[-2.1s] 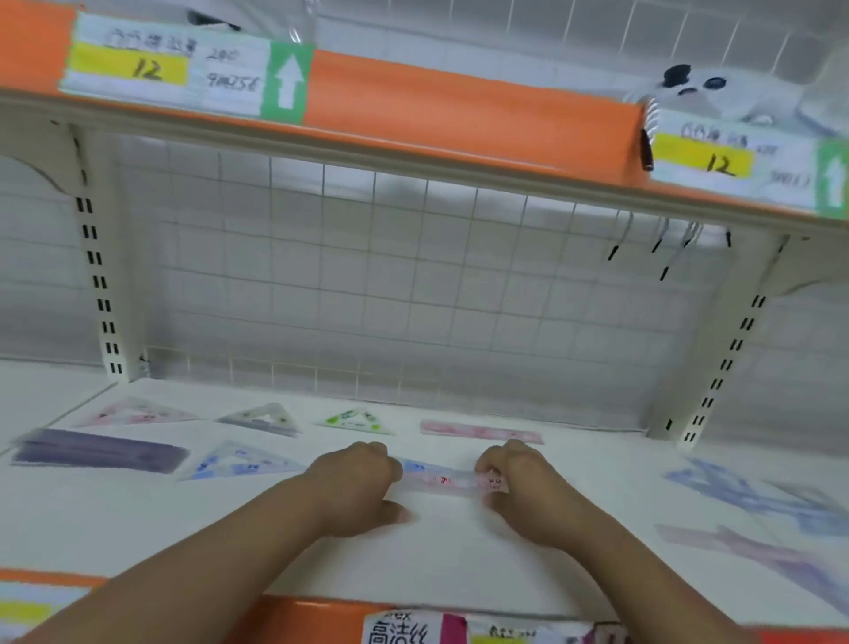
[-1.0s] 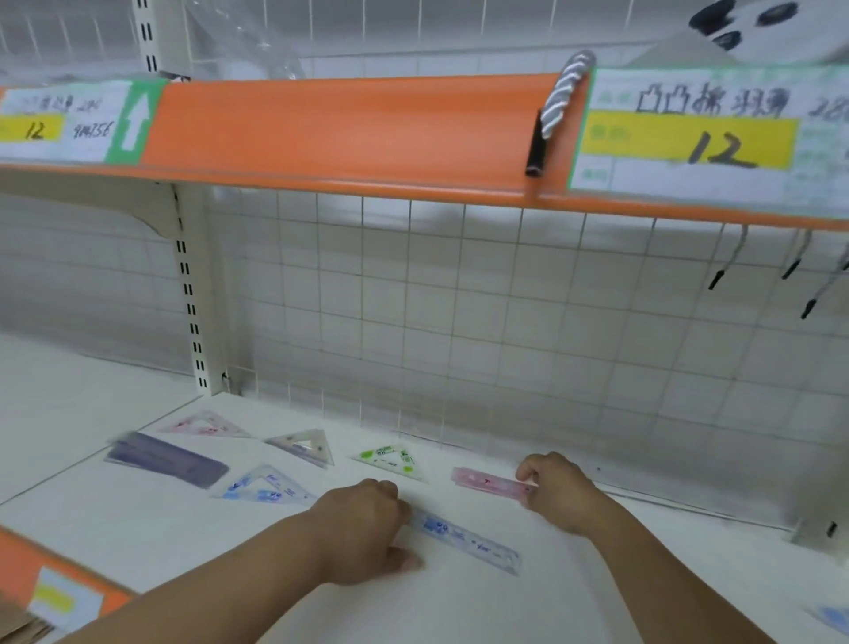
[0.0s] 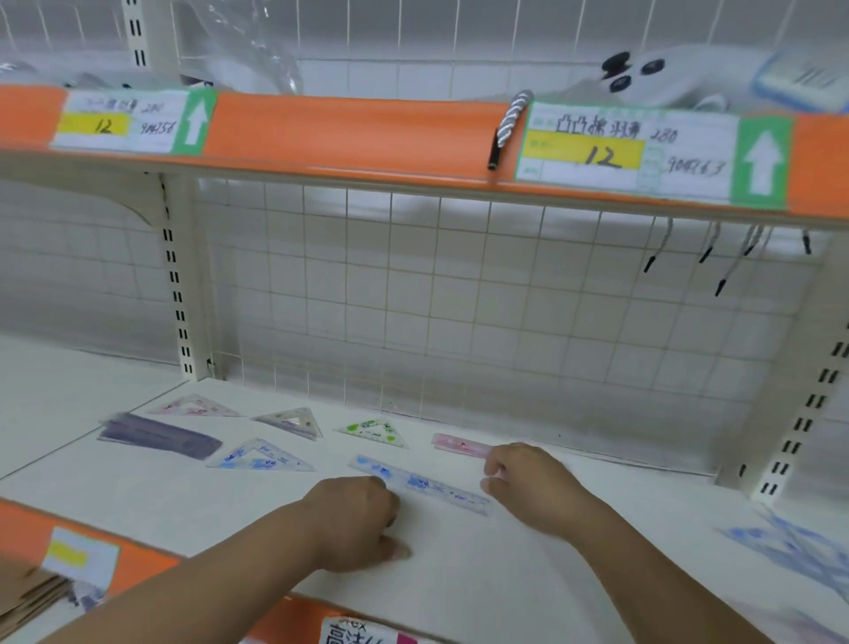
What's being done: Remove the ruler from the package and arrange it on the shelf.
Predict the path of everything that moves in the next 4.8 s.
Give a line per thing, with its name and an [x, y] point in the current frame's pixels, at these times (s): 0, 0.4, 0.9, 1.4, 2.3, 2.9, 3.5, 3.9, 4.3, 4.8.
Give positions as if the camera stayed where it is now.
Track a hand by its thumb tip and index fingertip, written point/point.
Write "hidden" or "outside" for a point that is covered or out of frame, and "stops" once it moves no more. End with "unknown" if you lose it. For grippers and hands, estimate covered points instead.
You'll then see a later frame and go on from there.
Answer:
pale pink patterned straight ruler: [802, 628] [802, 628] [802, 628] [802, 628] [802, 628] [818, 643] [826, 639] [797, 593] [772, 608] [664, 639]
blue patterned straight ruler: [813, 560] [813, 560] [813, 560] [813, 560] [813, 560] [843, 581] [822, 575] [808, 529] [773, 528] [649, 533]
left hand: [409, 543]/[385, 515] [397, 593]/[380, 553] outside outside outside/[842, 629] [797, 624]/[774, 613] [818, 622]/[804, 607] [831, 606]/[798, 576] [794, 609]/[765, 579] outside/[655, 608]
right hand: [480, 471]/[482, 468] [479, 555]/[497, 564] outside outside outside outside outside outside outside/[845, 535] [745, 571]/[733, 550]

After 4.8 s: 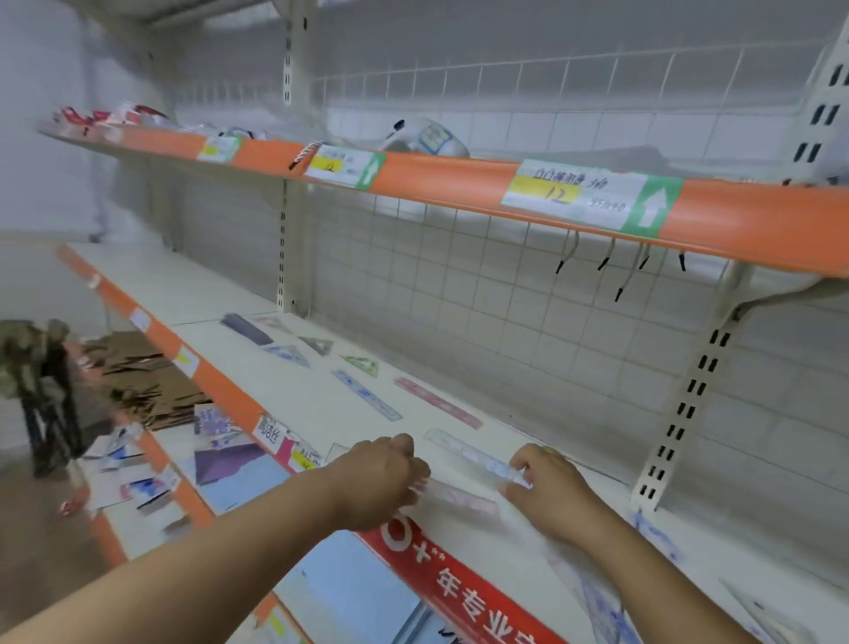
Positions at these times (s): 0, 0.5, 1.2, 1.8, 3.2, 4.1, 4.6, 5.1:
pale pink patterned straight ruler: [419, 486] [262, 425] [257, 362] [257, 367] [257, 381] stops
blue patterned straight ruler: [483, 459] [337, 401] [316, 351] [308, 370] [305, 398] [309, 400] [329, 366] [343, 377]
left hand: [415, 485]/[423, 468] [254, 418]/[271, 412] [252, 359]/[267, 355] [249, 361]/[253, 365] [231, 361]/[251, 357] [234, 358]/[254, 359] [232, 359]/[253, 360] [232, 358]/[246, 363]
right hand: [499, 475]/[509, 468] [346, 417]/[360, 409] [327, 364]/[332, 362] [316, 388]/[317, 380] [326, 404]/[306, 409] [323, 414]/[315, 401] [337, 377]/[331, 388] [352, 382]/[346, 394]

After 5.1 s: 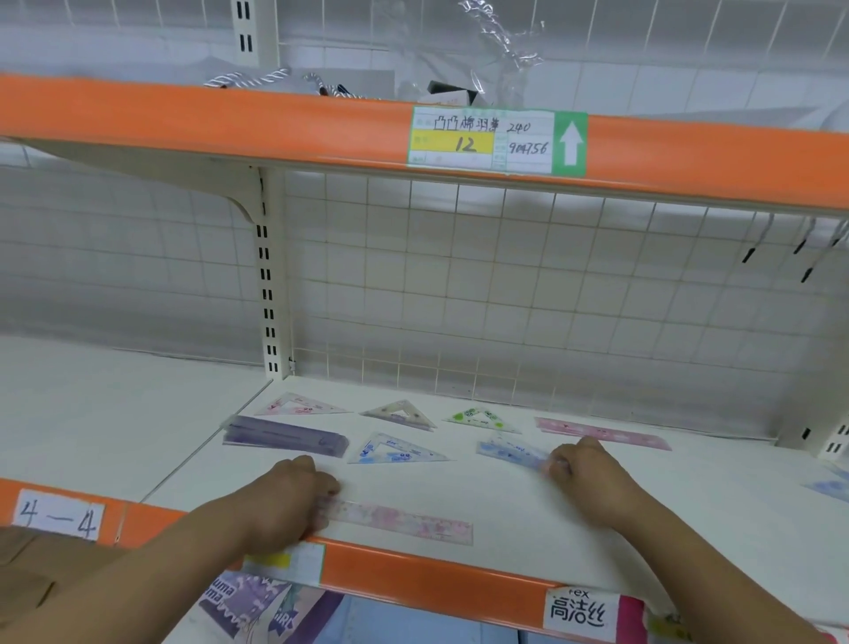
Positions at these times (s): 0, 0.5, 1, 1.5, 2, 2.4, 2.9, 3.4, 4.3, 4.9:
pale pink patterned straight ruler: [391, 520] [395, 521] [395, 521] [395, 521] [385, 513] [412, 494] [439, 506] [569, 503] [598, 429] [586, 431]
left hand: [328, 502]/[350, 496] [351, 511]/[361, 492] [344, 511]/[350, 500] [346, 508]/[351, 501] [343, 519]/[338, 492] [354, 525]/[343, 484] [390, 528]/[386, 499] [511, 525]/[494, 501] [577, 526]/[541, 509] [570, 524]/[536, 504]
right hand: [551, 461]/[554, 480] [533, 456]/[538, 470] [520, 455]/[517, 443] [434, 488]/[435, 479] [413, 518]/[419, 494] [474, 493]/[464, 500] [477, 516]/[480, 511] [598, 510]/[589, 492] [611, 430]/[600, 420] [596, 431]/[587, 416]

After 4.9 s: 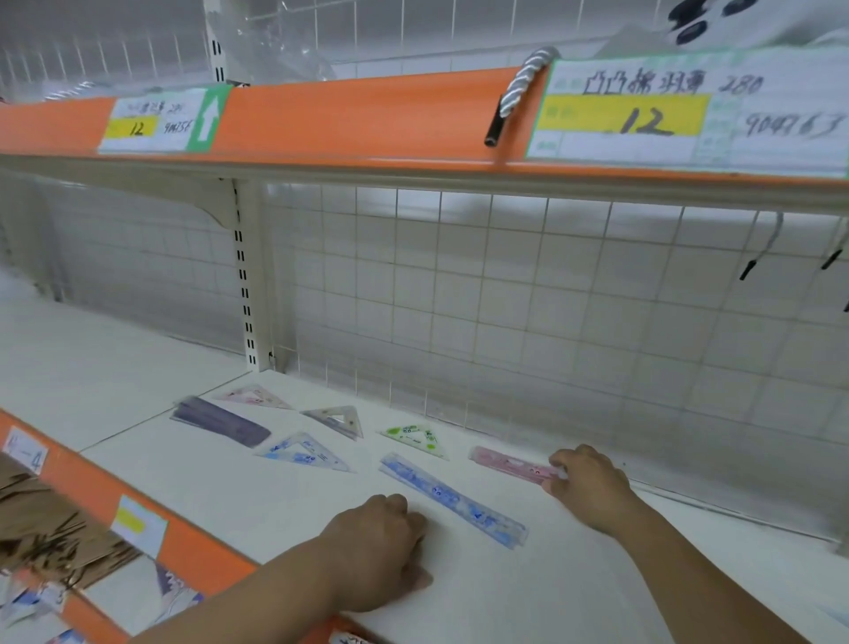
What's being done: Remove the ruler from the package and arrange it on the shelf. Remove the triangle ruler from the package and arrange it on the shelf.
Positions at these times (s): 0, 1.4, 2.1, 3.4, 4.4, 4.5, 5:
pale pink patterned straight ruler: [531, 471] [551, 480] stops
left hand: [431, 569]/[413, 538] [468, 542]/[453, 518] outside outside outside outside outside
right hand: [542, 474]/[545, 455] [551, 555]/[577, 575] outside outside outside outside outside

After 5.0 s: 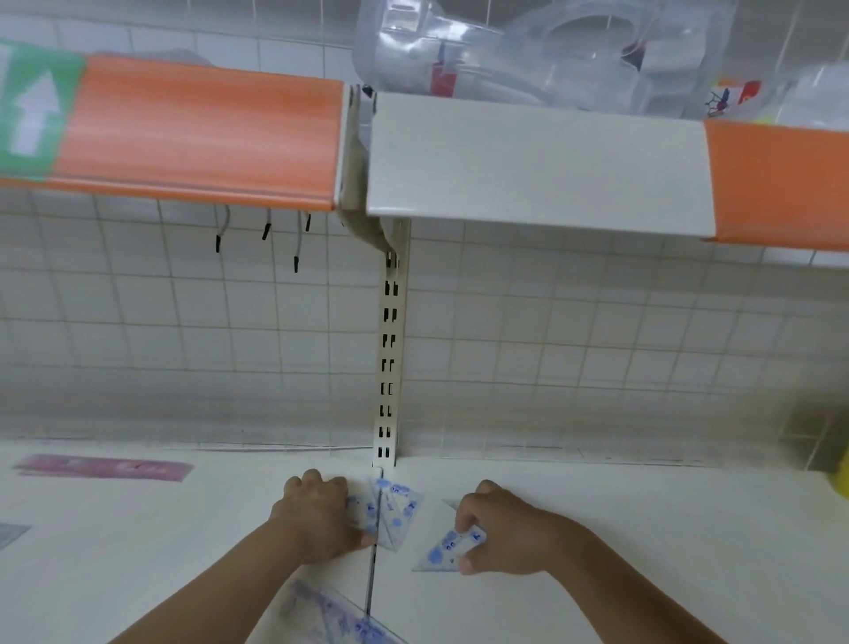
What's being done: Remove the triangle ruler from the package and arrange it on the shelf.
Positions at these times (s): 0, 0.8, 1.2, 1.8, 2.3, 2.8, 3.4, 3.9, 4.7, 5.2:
clear blue-patterned triangle ruler: [361, 511] [370, 512] [370, 509] [347, 518] [166, 577] outside outside outside outside outside
clear blue-patterned triangle ruler: [460, 548] [478, 560] [488, 572] [437, 519] [319, 534] outside outside outside outside outside
left hand: [379, 531]/[343, 491] [340, 499]/[356, 496] [334, 493]/[346, 451] [342, 543]/[321, 482] [170, 609]/[136, 526] outside outside outside outside outside
right hand: [453, 561]/[450, 515] [459, 567]/[470, 528] [467, 571]/[475, 532] [423, 548]/[417, 496] [284, 556]/[272, 517] outside outside outside outside outside

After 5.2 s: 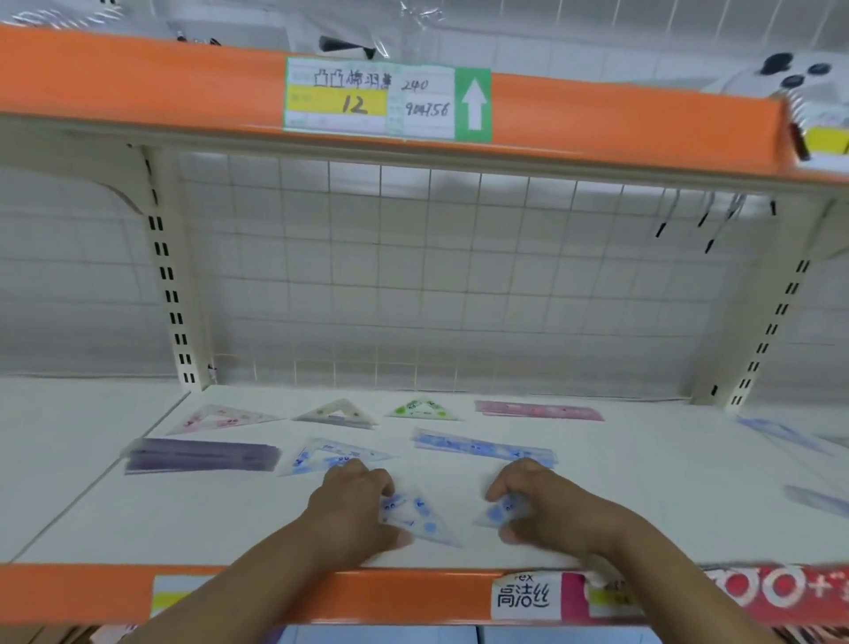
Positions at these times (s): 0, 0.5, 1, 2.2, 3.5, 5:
clear blue-patterned triangle ruler: [512, 511] [524, 512] [515, 515] [533, 505] [605, 454] [613, 456]
left hand: [412, 530]/[398, 481] [358, 546]/[326, 497] [360, 553]/[330, 500] [366, 559]/[342, 500] [363, 551]/[336, 493] [383, 549]/[358, 490]
right hand: [497, 530]/[481, 498] [515, 522]/[531, 493] [510, 527]/[512, 476] [530, 510]/[531, 503] [603, 456]/[608, 460] [415, 516]/[411, 489]

